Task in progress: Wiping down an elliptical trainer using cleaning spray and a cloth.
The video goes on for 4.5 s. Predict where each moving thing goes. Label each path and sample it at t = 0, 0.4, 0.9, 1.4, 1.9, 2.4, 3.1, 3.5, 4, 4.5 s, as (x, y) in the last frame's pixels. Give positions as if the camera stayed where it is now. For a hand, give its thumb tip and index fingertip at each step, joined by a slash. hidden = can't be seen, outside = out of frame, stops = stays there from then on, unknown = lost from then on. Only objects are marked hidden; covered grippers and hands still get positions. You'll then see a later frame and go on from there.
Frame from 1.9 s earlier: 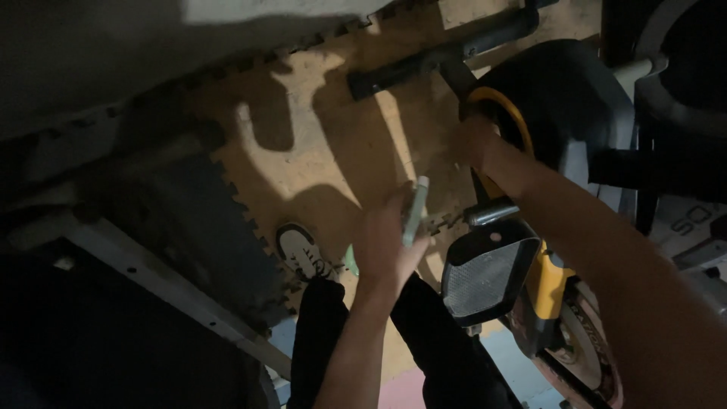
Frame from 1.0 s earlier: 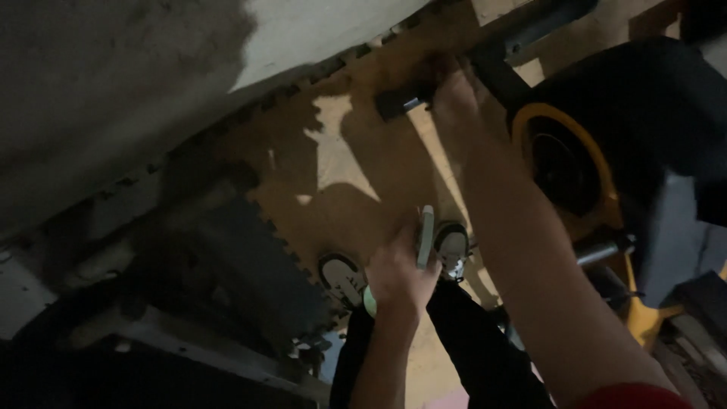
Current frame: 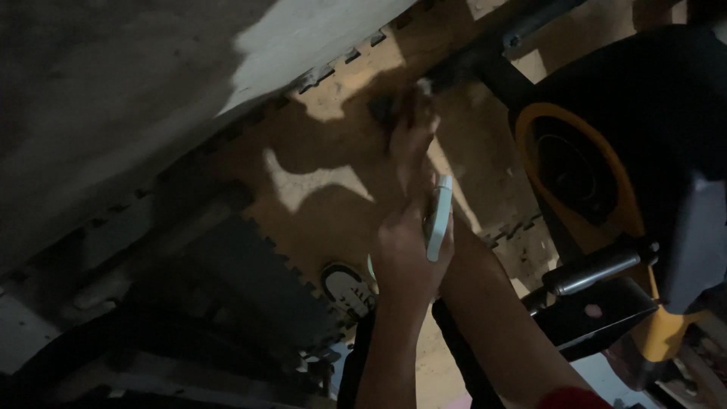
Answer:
pale green spray bottle: (423, 234) (411, 238) (411, 243) (414, 245) (410, 249) (419, 248) (409, 258) (406, 294) (529, 393) (542, 394)
red and grey cleaning cloth: (413, 100) (398, 112) (425, 96) (414, 95) (397, 104) (407, 102) (424, 99) (362, 184) (451, 206) (703, 267)
left hand: (445, 210)/(425, 189) (433, 213)/(415, 181) (435, 228)/(420, 193) (432, 235)/(418, 195) (430, 239)/(414, 194) (438, 239)/(425, 191) (431, 248)/(415, 203) (418, 261)/(400, 238) (576, 391)/(565, 343) (574, 387)/(574, 349)
right hand: (430, 162)/(431, 142) (434, 163)/(432, 143) (441, 162)/(434, 143) (431, 150)/(415, 130) (429, 101)/(405, 82) (411, 93)/(415, 74) (365, 133)/(367, 120) (372, 170)/(371, 164) (476, 370)/(477, 368) (701, 328)/(696, 277)

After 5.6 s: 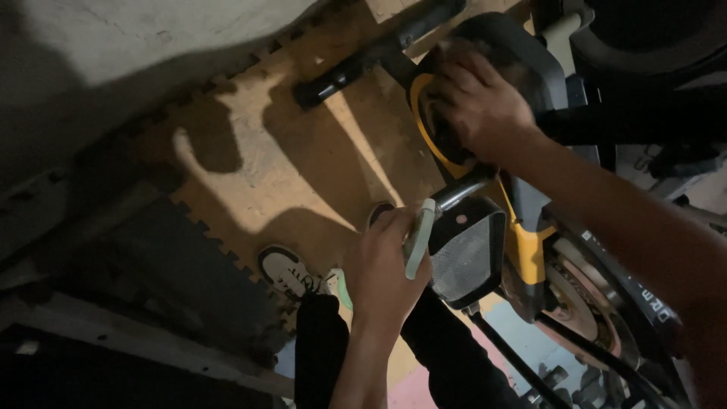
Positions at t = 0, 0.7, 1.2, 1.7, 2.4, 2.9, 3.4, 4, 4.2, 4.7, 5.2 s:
pale green spray bottle: (400, 252) (398, 240) (404, 235) (405, 242) (405, 245) (409, 296) (428, 302) (462, 311) (480, 312) (459, 349) (452, 391)
red and grey cleaning cloth: (457, 73) (445, 67) (434, 73) (445, 73) (445, 75) (494, 158) (460, 183) (476, 161) (497, 166) (577, 227) (524, 266)
left hand: (420, 247)/(416, 209) (416, 233)/(410, 195) (425, 232)/(416, 192) (426, 236)/(416, 200) (426, 242)/(415, 204) (426, 274)/(413, 255) (448, 281)/(430, 257) (482, 296)/(458, 282) (499, 302)/(479, 277) (482, 347)/(469, 323) (477, 378)/(461, 353)
right hand: (466, 130)/(434, 99) (449, 120)/(434, 99) (433, 120)/(425, 86) (441, 115)/(432, 99) (446, 118)/(442, 106) (473, 190)/(466, 169) (463, 192)/(436, 188) (475, 176)/(461, 153) (490, 185)/(499, 158) (604, 226)/(585, 225) (539, 255)/(539, 241)

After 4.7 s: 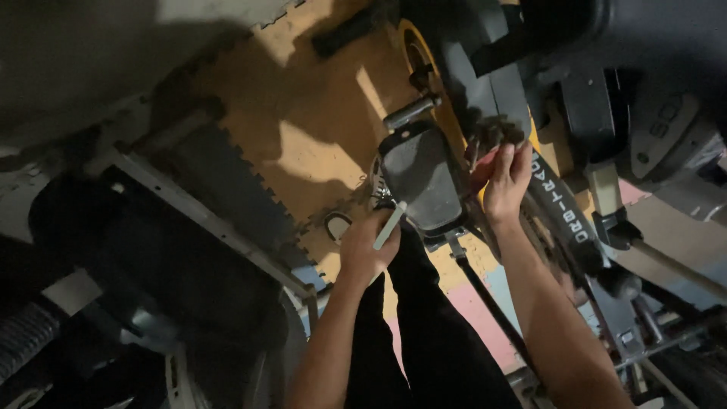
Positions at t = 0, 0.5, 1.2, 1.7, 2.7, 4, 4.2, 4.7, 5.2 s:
pale green spray bottle: (383, 232) (371, 259) (371, 258) (378, 256) (375, 263) (365, 251) (368, 255) (357, 262) (358, 263)
red and grey cleaning cloth: (491, 148) (451, 182) (420, 171) (398, 130) (459, 178) (407, 158) (413, 155) (416, 150) (428, 151)
left hand: (397, 230)/(396, 217) (389, 250)/(385, 236) (386, 246)/(380, 234) (392, 242)/(384, 226) (387, 248)/(381, 236) (380, 236)/(370, 222) (378, 241)/(370, 227) (369, 246)/(361, 231) (370, 247)/(362, 233)
right hand: (509, 146)/(501, 148) (461, 171)/(467, 162) (427, 201)/(401, 179) (386, 168)/(371, 153) (454, 187)/(462, 167) (397, 173)/(391, 153) (404, 173)/(392, 151) (409, 164)/(422, 134) (416, 163)/(418, 134)

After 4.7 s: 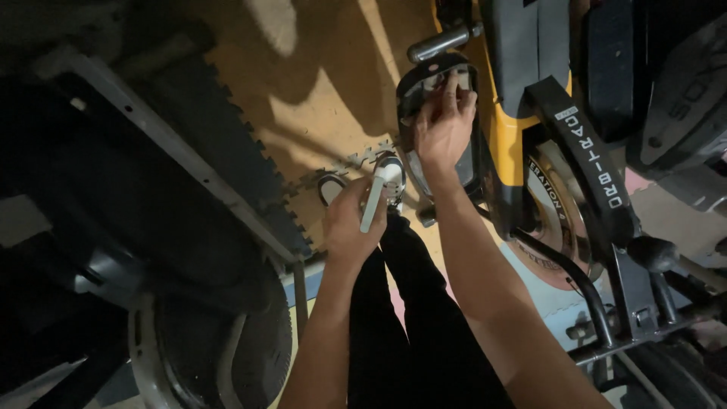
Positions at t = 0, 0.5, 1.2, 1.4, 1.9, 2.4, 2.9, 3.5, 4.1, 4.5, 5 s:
pale green spray bottle: (368, 209) (368, 211) (370, 207) (372, 208) (370, 207) (378, 209) (383, 208) (387, 206) (388, 208) (378, 208) (384, 210)
red and grey cleaning cloth: (443, 91) (454, 96) (435, 109) (453, 96) (447, 105) (457, 102) (456, 105) (415, 128) (418, 140) (434, 141) (416, 127)
left hand: (385, 191)/(375, 174) (384, 193)/(375, 178) (386, 190)/(377, 177) (388, 192)/(379, 176) (385, 189)/(377, 174) (393, 190)/(385, 177) (398, 193)/(389, 178) (401, 191)/(394, 177) (404, 194)/(395, 178) (393, 194)/(385, 178) (397, 201)/(390, 185)
right hand: (433, 107)/(453, 72) (438, 111)/(445, 75) (424, 123)/(430, 81) (451, 109)/(465, 72) (434, 116)/(431, 88) (447, 101)/(455, 86) (446, 112)/(455, 91) (420, 128)/(417, 112) (422, 151)/(432, 126) (426, 152)/(430, 130) (408, 141)/(408, 129)

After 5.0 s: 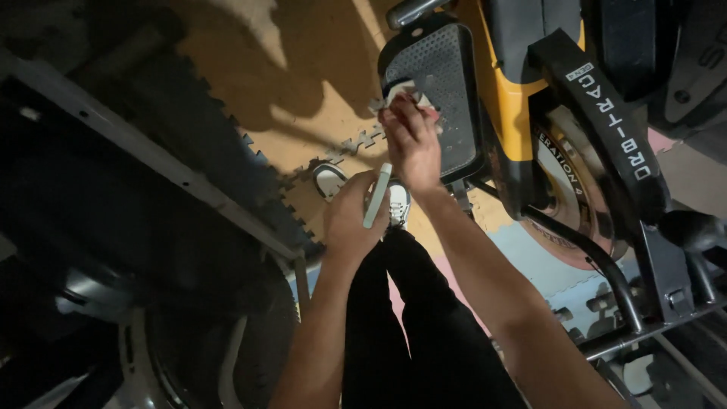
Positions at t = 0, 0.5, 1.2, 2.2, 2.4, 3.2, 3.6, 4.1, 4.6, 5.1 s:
pale green spray bottle: (373, 203) (378, 208) (381, 216) (408, 207) (409, 210) (416, 208) (411, 215) (410, 212) (417, 219) (419, 220)
red and grey cleaning cloth: (403, 105) (390, 126) (385, 105) (449, 147) (441, 147) (452, 126) (440, 104) (464, 161) (489, 173) (456, 177)
left hand: (385, 192)/(377, 174) (388, 193)/(378, 175) (391, 202)/(382, 181) (421, 198)/(413, 179) (424, 199)/(416, 181) (429, 197)/(422, 178) (425, 207)/(418, 188) (424, 204)/(419, 189) (432, 210)/(428, 199) (433, 213)/(430, 198)
right hand: (396, 122)/(395, 108) (394, 120)/(396, 109) (389, 97)/(398, 87) (431, 153)/(445, 134) (429, 151)/(440, 137) (454, 117)/(457, 106) (441, 98)/(447, 84) (451, 169)/(466, 147) (479, 182)/(477, 171) (441, 194)/(440, 175)

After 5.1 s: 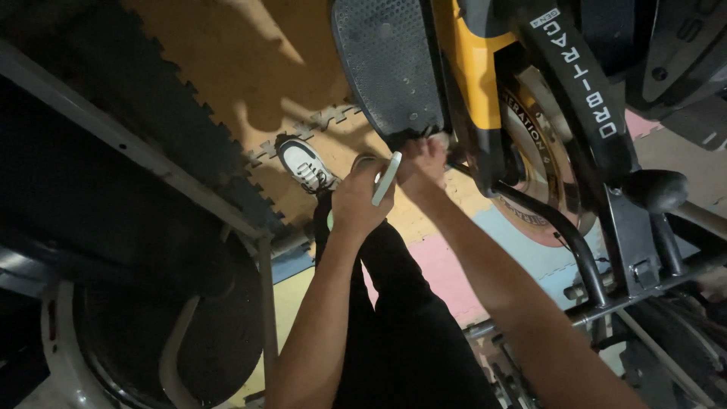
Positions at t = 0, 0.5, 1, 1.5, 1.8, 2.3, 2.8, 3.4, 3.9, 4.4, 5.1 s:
pale green spray bottle: (377, 189) (376, 191) (365, 189) (349, 191) (352, 188) (394, 175) (407, 167) (403, 164) (397, 149) (401, 153) (425, 159)
red and grey cleaning cloth: (425, 150) (457, 143) (392, 143) (402, 137) (431, 148) (445, 141) (508, 91) outside (479, 86) outside hidden
left hand: (392, 180)/(389, 164) (390, 181)/(386, 165) (378, 180)/(372, 161) (361, 182)/(357, 161) (364, 179)/(360, 157) (408, 169)/(404, 152) (429, 154)/(420, 144) (428, 146)/(420, 117) (428, 133)/(415, 103) (435, 137)/(418, 104) (463, 147)/(445, 103)
right hand: (409, 169)/(409, 148) (437, 172)/(428, 138) (388, 152)/(384, 134) (405, 151)/(401, 131) (427, 157)/(432, 145) (449, 142)/(442, 131) (496, 123)/(510, 90) outside (473, 124)/(477, 86) (457, 12)/outside unknown

